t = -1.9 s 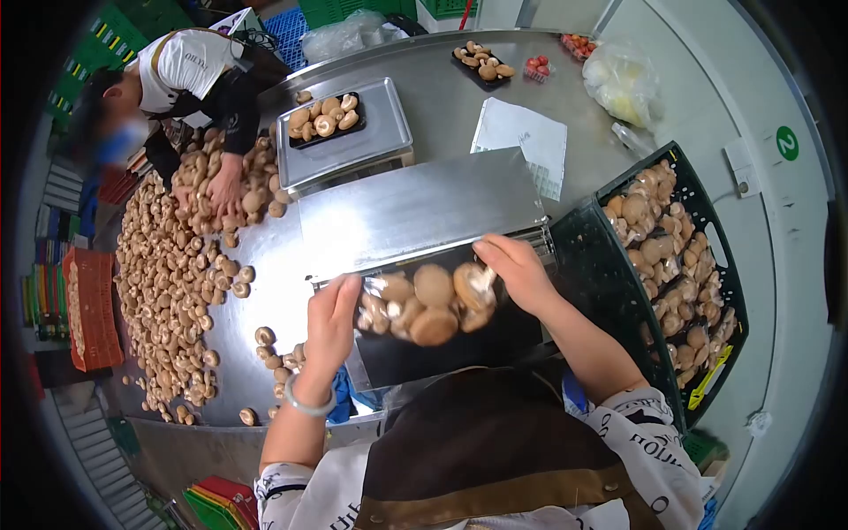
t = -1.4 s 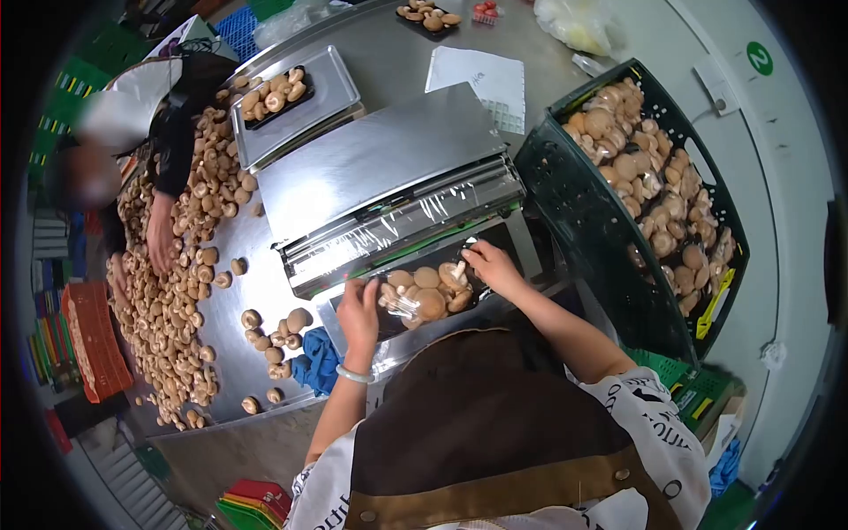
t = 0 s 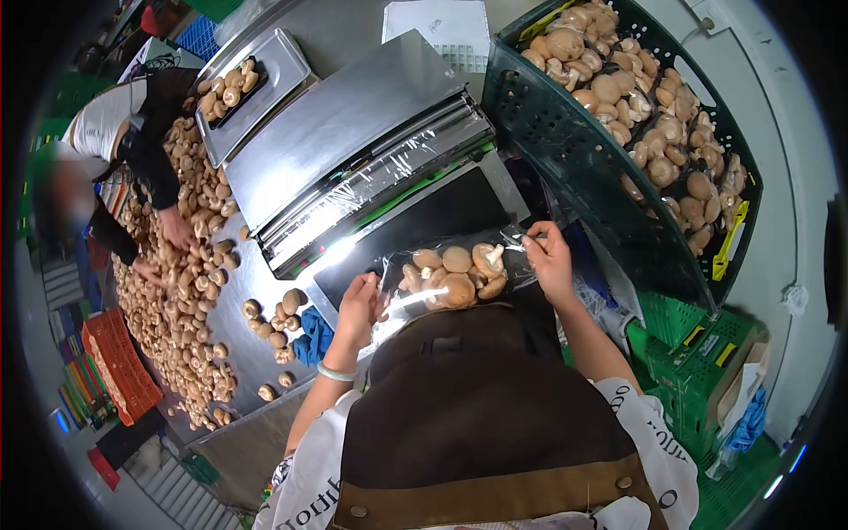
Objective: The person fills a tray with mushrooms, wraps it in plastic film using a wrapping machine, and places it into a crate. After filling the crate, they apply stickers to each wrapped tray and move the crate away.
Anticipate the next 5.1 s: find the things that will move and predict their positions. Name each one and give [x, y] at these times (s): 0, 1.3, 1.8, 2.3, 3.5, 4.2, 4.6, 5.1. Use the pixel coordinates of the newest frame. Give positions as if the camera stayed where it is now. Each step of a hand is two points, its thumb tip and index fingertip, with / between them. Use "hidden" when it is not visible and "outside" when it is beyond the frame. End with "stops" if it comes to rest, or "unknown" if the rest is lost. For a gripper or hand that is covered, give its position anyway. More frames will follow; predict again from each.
black tray of mushrooms: [450, 276] [487, 350] [457, 326] [714, 250] [697, 240] stops
left hand: [372, 275]/[379, 281] [502, 304]/[512, 268] [501, 336]/[514, 308] [720, 240]/[734, 230] [724, 201]/[742, 178] [391, 34]/[367, 40] [399, 42]/[381, 34] outside
right hand: [525, 240]/[529, 233] [486, 332]/[472, 332] [553, 412]/[566, 347] [770, 264]/[773, 260] [707, 241]/[740, 216] [662, 234]/[680, 215] [661, 238]/[677, 220] [622, 142]/[654, 94]

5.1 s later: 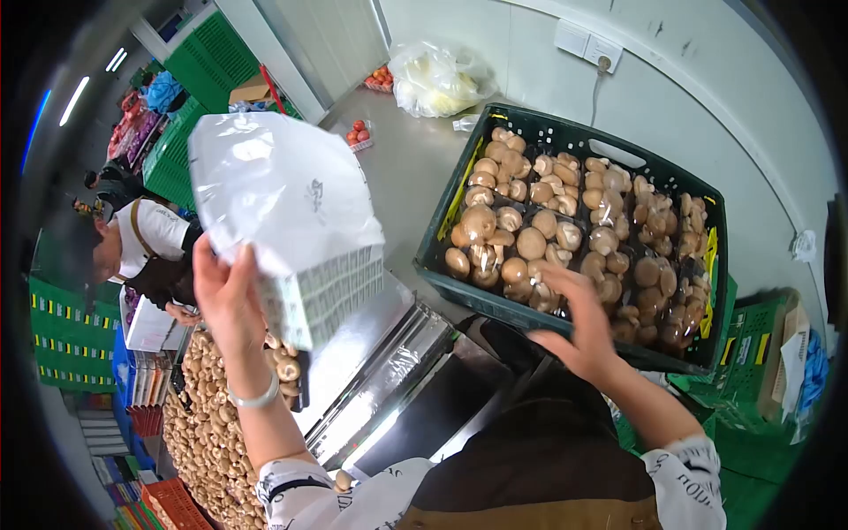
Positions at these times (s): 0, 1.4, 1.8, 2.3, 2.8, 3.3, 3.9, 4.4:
sheet of green and white stickers: [289, 225] [601, 468] [644, 420] [681, 386] [701, 373] [689, 361] [659, 352] [594, 347]
left hand: [243, 247]/[226, 222] [427, 421]/[421, 427] [510, 397]/[500, 389] [564, 356]/[561, 352] [579, 348]/[576, 344] [553, 344]/[549, 342] [512, 345]/[508, 345] [471, 342]/[468, 341]
right hand: [534, 338]/[551, 278] [623, 403]/[635, 398] [652, 385]/[654, 378] [686, 368]/[698, 343] [663, 357]/[669, 355] [714, 278]/[717, 274] [661, 250]/[659, 236] [570, 238]/[563, 222]

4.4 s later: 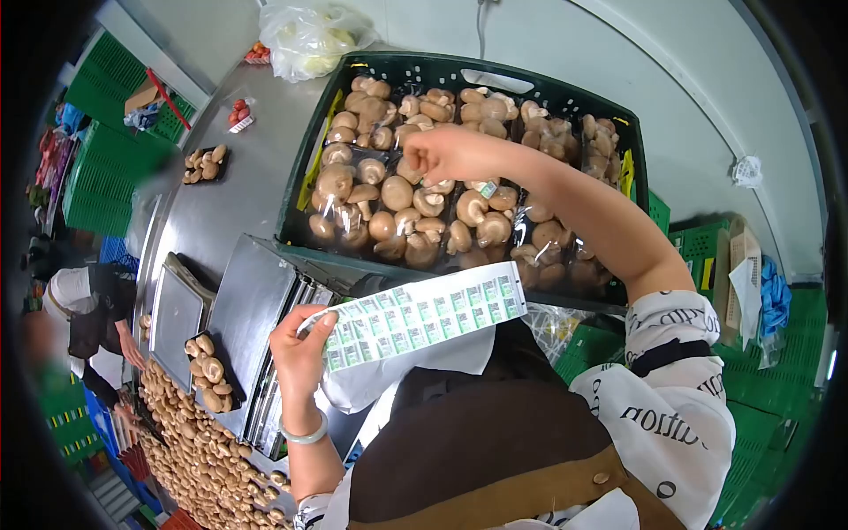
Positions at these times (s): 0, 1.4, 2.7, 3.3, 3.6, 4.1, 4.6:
sheet of green and white stickers: [421, 321] [414, 347] [409, 337] [401, 309] [394, 299] [399, 297] [424, 293]
left hand: [331, 316]/[330, 315] [327, 344]/[331, 333] [329, 326]/[335, 325] [310, 312]/[316, 309] [302, 300]/[307, 299] [302, 285]/[309, 284] [323, 281]/[326, 276]
right hand: [430, 182]/[418, 164] [426, 327]/[444, 302] [389, 311]/[386, 302] [365, 170]/[371, 156] [372, 82]/[369, 77] [432, 89]/[425, 87] [464, 107]/[469, 90]

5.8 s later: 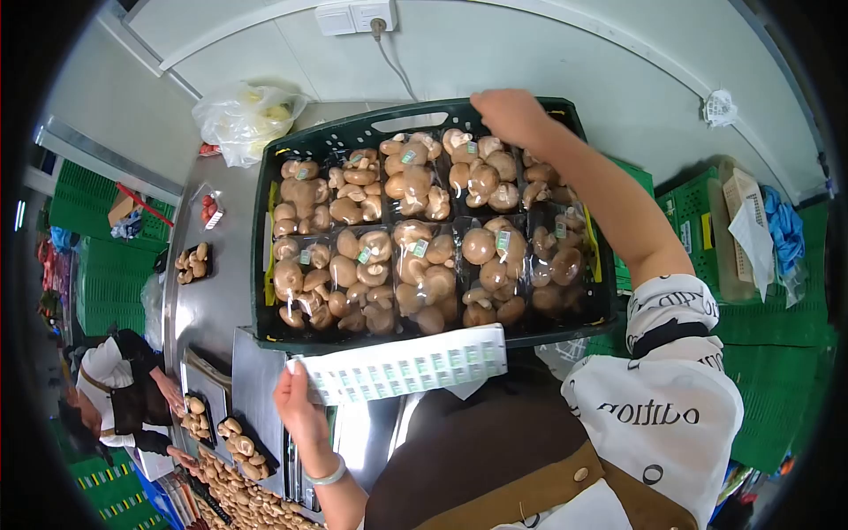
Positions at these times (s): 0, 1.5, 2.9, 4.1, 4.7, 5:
dark green crate with yellow handles: [427, 228] [420, 228] [635, 394] outside outside outside
sheet of green and white stickers: [400, 367] [219, 290] hidden hidden hidden hidden
left hand: [294, 365]/[307, 361] [265, 229]/[267, 228] [637, 306]/[611, 288] outside outside outside
right hand: [488, 116]/[485, 111] [591, 198]/[600, 178] [685, 434]/[677, 435] outside outside outside

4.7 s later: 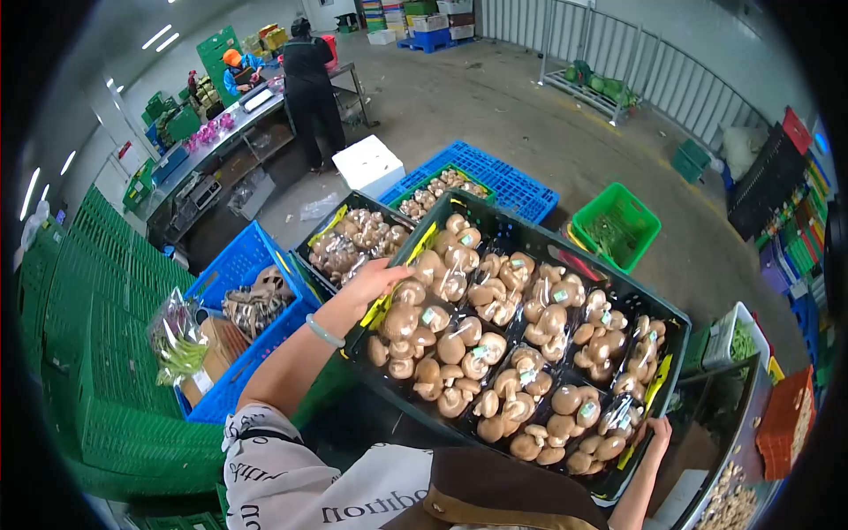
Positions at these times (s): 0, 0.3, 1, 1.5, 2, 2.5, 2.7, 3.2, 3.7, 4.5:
dark green crate with yellow handles: [514, 342] [412, 209] [303, 166] [275, 169] [297, 183] [367, 225] [358, 221] [320, 296] hidden hidden
dark green crate with yellow handles: [359, 480] [359, 480] [359, 480] [359, 480] [359, 480] [359, 480] [359, 480] [359, 480] [357, 490] outside
left hand: [412, 270]/[411, 274] [388, 214]/[384, 223] [318, 169]/[315, 182] [315, 165]/[311, 174] [316, 156]/[310, 143] [344, 449]/[346, 447] [478, 527]/[477, 527] outside outside outside
right hand: [657, 415]/[648, 425] [614, 364]/[609, 370] [453, 264]/[454, 264] [448, 267]/[449, 269] [435, 253]/[435, 259] [424, 233]/[421, 241] [429, 229]/[427, 231] [389, 497]/[375, 492] [368, 509]/[361, 496] unknown

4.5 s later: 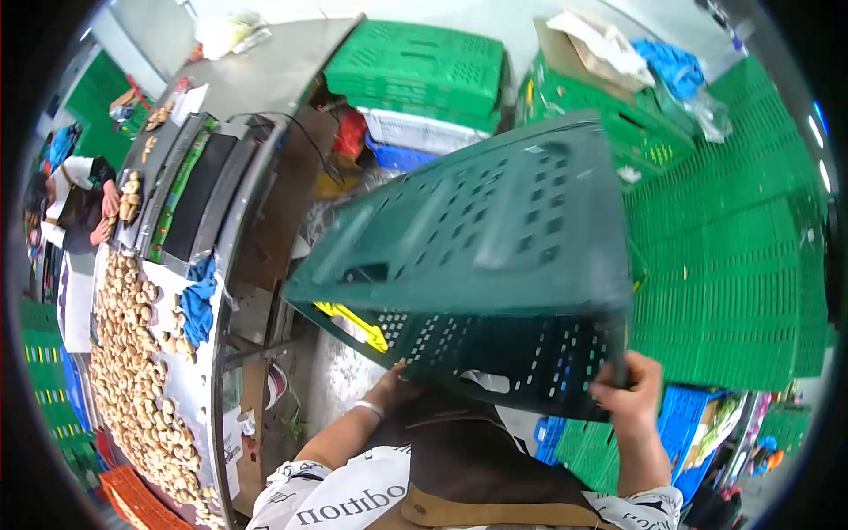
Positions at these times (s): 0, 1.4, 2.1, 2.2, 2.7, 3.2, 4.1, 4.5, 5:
dark green crate with yellow handles: [470, 272] [336, 57] [288, 51] stops
black tray of mushrooms: [130, 197] [130, 197] [144, 176] [149, 171] [153, 176] [155, 182] stops
clear plastic wrapping film: hidden [170, 181] [170, 181] [170, 181] [170, 181] [169, 182] [170, 189] [117, 160] [151, 182]
left hand: [406, 366]/[416, 367] [167, 135]/[171, 135] [137, 173]/[130, 175] [141, 170]/[135, 168] [128, 174]/[128, 172] [149, 224]/[146, 233] [148, 227]/[150, 235] [88, 203]/[93, 202] [133, 198]/[138, 200]
right hand: [596, 391]/[604, 381] [398, 5]/[403, 9] [176, 106]/[173, 102] [159, 137]/[154, 130] [148, 155]/[149, 149] [181, 143]/[191, 136] [182, 151]/[190, 146] [134, 114]/[135, 118] [150, 160]/[156, 160]

